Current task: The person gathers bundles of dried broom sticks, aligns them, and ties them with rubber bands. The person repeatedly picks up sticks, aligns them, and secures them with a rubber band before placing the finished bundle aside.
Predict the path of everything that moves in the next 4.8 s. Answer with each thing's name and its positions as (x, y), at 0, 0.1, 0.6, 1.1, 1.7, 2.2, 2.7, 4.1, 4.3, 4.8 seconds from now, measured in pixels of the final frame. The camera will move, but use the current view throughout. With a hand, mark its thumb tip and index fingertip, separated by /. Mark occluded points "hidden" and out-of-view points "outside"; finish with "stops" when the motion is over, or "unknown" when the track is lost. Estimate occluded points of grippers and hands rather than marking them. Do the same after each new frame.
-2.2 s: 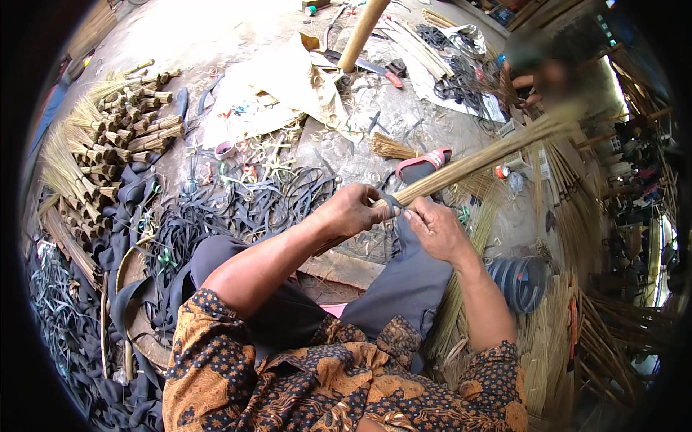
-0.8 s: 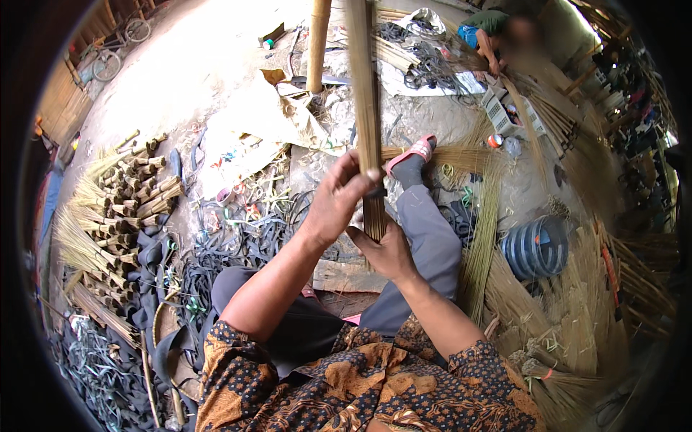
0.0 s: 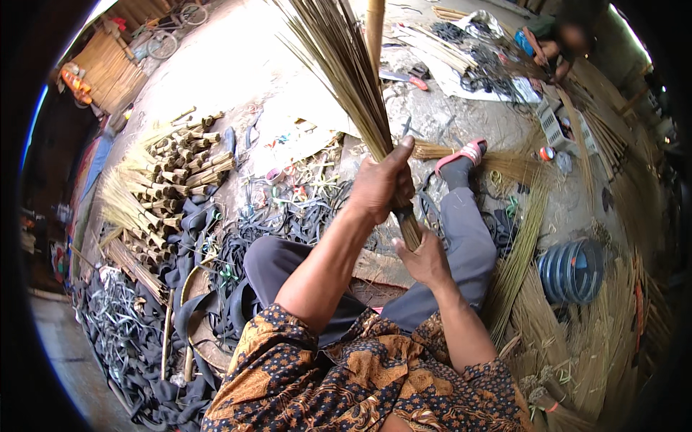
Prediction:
broom stick bundle bound with black rubber: (362, 108) (372, 120) (379, 140) (374, 148) (369, 138) (264, 135) (114, 178) hidden hidden hidden
left hand: (411, 139)/(397, 167) (410, 151)/(391, 179) (419, 168)/(409, 180) (408, 229)/(398, 243) (393, 183)/(400, 179) (331, 181)/(330, 191) (124, 194)/(135, 195) (364, 147)/(357, 145) (392, 147)/(385, 150) (390, 154)/(381, 154)
right hand: (396, 240)/(407, 237) (386, 262)/(395, 259) (452, 245)/(458, 227) (462, 258)/(462, 253) (399, 265)/(409, 256) (427, 252)/(420, 240) (428, 256)/(425, 251) (508, 315)/(516, 314) (531, 376)/(535, 377) outside

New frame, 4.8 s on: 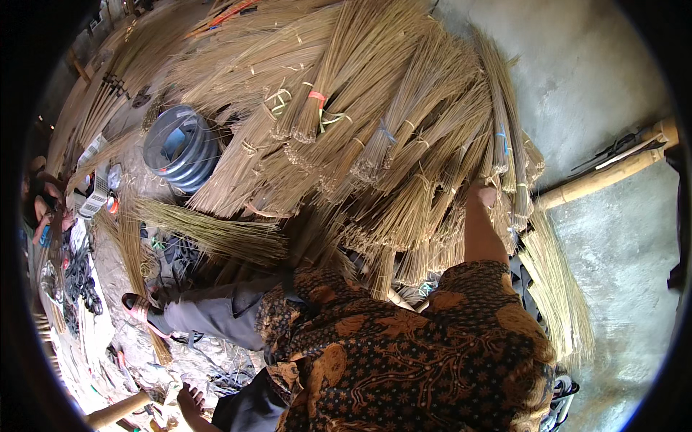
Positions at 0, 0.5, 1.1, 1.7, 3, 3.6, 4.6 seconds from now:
bundle of grey-brown broom sticks: (497, 108) (498, 104) (489, 94) (482, 89) (116, 316) (122, 364) (146, 341)
blue plastic tie: (504, 143) (503, 142) (491, 118) (481, 117) (176, 326) (142, 383) (149, 166)
left hand: (181, 382)/(187, 384) (198, 396)/(202, 398) (206, 401)/(210, 403) (202, 400)/(208, 401) (115, 320)/(111, 302) (128, 383)/(118, 368) outside
right hand: (481, 177)/(487, 192) (494, 173)/(500, 174) (508, 155)/(500, 153) (474, 126)/(477, 134) (213, 328)/(201, 310) (167, 378)/(156, 368) (134, 150)/(135, 147)

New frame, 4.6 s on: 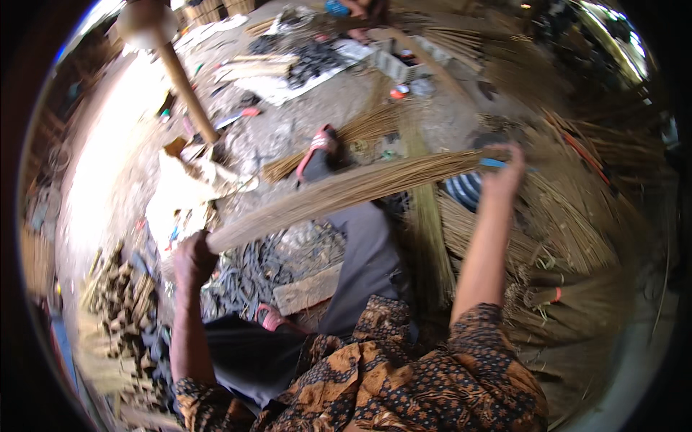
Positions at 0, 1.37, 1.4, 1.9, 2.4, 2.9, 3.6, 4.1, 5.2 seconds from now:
bundle of grey-brown broom sticks: (351, 189) (299, 229) (299, 229) (291, 238) (289, 237) (281, 230) (248, 190) (317, 174) (325, 178)
loose bunch of grey-brown broom sticks: hidden hidden hidden (310, 230) (310, 229) (355, 178) (375, 169) stops
left hand: (211, 246)/(208, 236) (318, 267)/(319, 265) (317, 267)/(319, 266) (312, 271)/(314, 270) (311, 268)/(312, 273) (304, 262)/(300, 268) (282, 252)/(277, 255) (323, 248)/(309, 230) (341, 266)/(333, 269)
right hand: (505, 147)/(505, 145) (311, 258)/(311, 264) (311, 258)/(310, 264) (311, 262)/(314, 265) (309, 261)/(310, 267) (341, 209)/(344, 215) (401, 237)/(414, 233) (279, 188)/(279, 195) (296, 215)/(291, 216)

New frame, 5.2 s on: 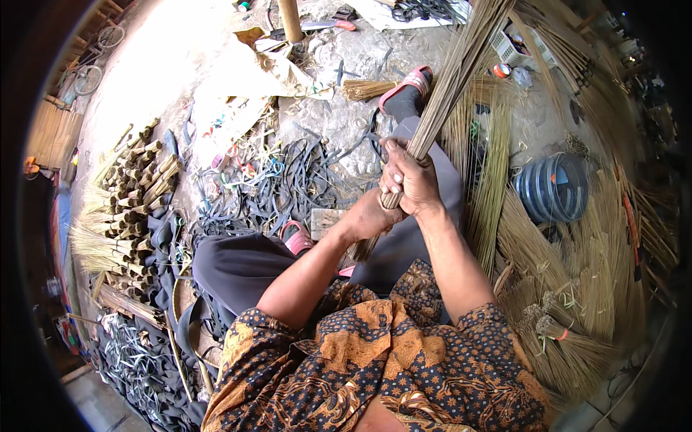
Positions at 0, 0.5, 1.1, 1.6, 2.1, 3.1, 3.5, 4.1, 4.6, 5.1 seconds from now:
bundle of grey-brown broom sticks: (432, 119) (418, 95) (272, 93) (238, 101) (255, 82) (362, 59) (356, 58) (355, 70) (385, 81) (403, 76)
black rubber strip: hidden hidden hidden hidden (327, 182) (300, 133) (293, 136) (339, 161) (329, 160) (307, 156)
left hand: (405, 215)/(395, 214) (387, 214)/(373, 205) (275, 148)/(262, 150) (240, 150)/(228, 154) (248, 147)/(235, 148) (304, 137)/(284, 128) (302, 142)/(269, 111) (330, 186)/(315, 184) (343, 178)/(328, 169) (330, 183)/(324, 177)
right hand: (391, 144)/(382, 142) (373, 143)/(366, 152) (336, 153)/(336, 159) (312, 194)/(319, 197) (330, 178)/(326, 172) (321, 158)/(318, 172) (313, 157)/(310, 170) (368, 173)/(370, 172) (352, 165)/(358, 163) (304, 150)/(315, 170)

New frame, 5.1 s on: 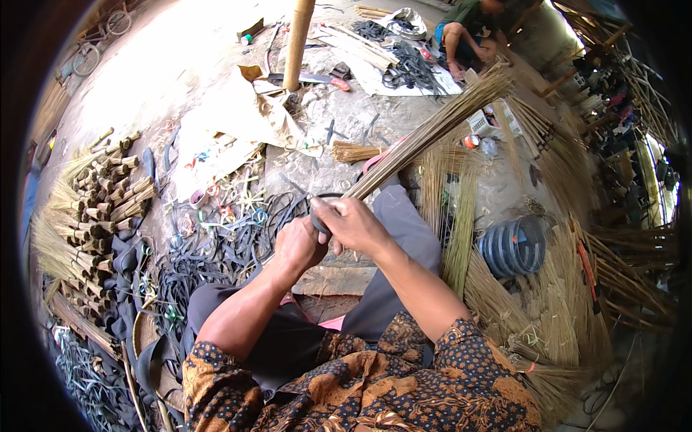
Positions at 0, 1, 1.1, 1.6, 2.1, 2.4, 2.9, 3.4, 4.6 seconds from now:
bundle of grey-brown broom sticks: (405, 151) (421, 175) (408, 160) (392, 164) (384, 150) (397, 142) (405, 153) (393, 159) (416, 189)
black rubber strip: (318, 214) (350, 237) (340, 224) (326, 217) (337, 214) (342, 220) (340, 211) (336, 209) (349, 241)
left hand: (328, 241)/(320, 234) (365, 258)/(352, 260) (351, 238)/(333, 234) (326, 222)/(318, 218) (331, 228)/(318, 220) (353, 243)/(351, 236) (338, 236)/(334, 222) (333, 216)/(313, 208) (353, 252)/(340, 231)
right hand: (316, 209)/(322, 228) (359, 224)/(355, 218) (364, 223)/(366, 221) (333, 203)/(327, 219) (354, 231)/(350, 236) (352, 230)/(342, 217) (350, 220)/(340, 210) (355, 229)/(352, 240) (364, 231)/(368, 225)

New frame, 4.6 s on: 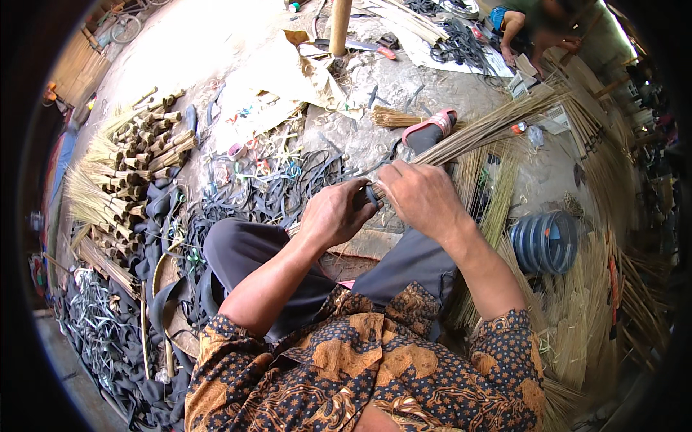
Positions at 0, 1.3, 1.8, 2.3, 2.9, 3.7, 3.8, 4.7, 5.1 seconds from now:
bundle of grey-brown broom sticks: (443, 151) (385, 115) (363, 111) (355, 109) (362, 126) (49, 144) (43, 142) hidden hidden
black rubber strip: (370, 194) (370, 171) (375, 211) (381, 208) hidden hidden hidden hidden hidden
left hand: (373, 207)/(364, 186) (376, 174)/(373, 163) (393, 135)/(385, 156) (397, 138)/(380, 158) (357, 224)/(354, 218) (52, 169)/(60, 165) (93, 150)/(103, 144) (204, 157)/(206, 159) (211, 156)/(212, 160)
right hand: (385, 186)/(390, 180) (381, 199)/(397, 166) (357, 256)/(361, 260) (370, 231)/(382, 189) (429, 227)/(428, 224) (443, 217)/(436, 216) (453, 214)/(446, 211) (445, 218)/(467, 225) (442, 214)/(467, 225)

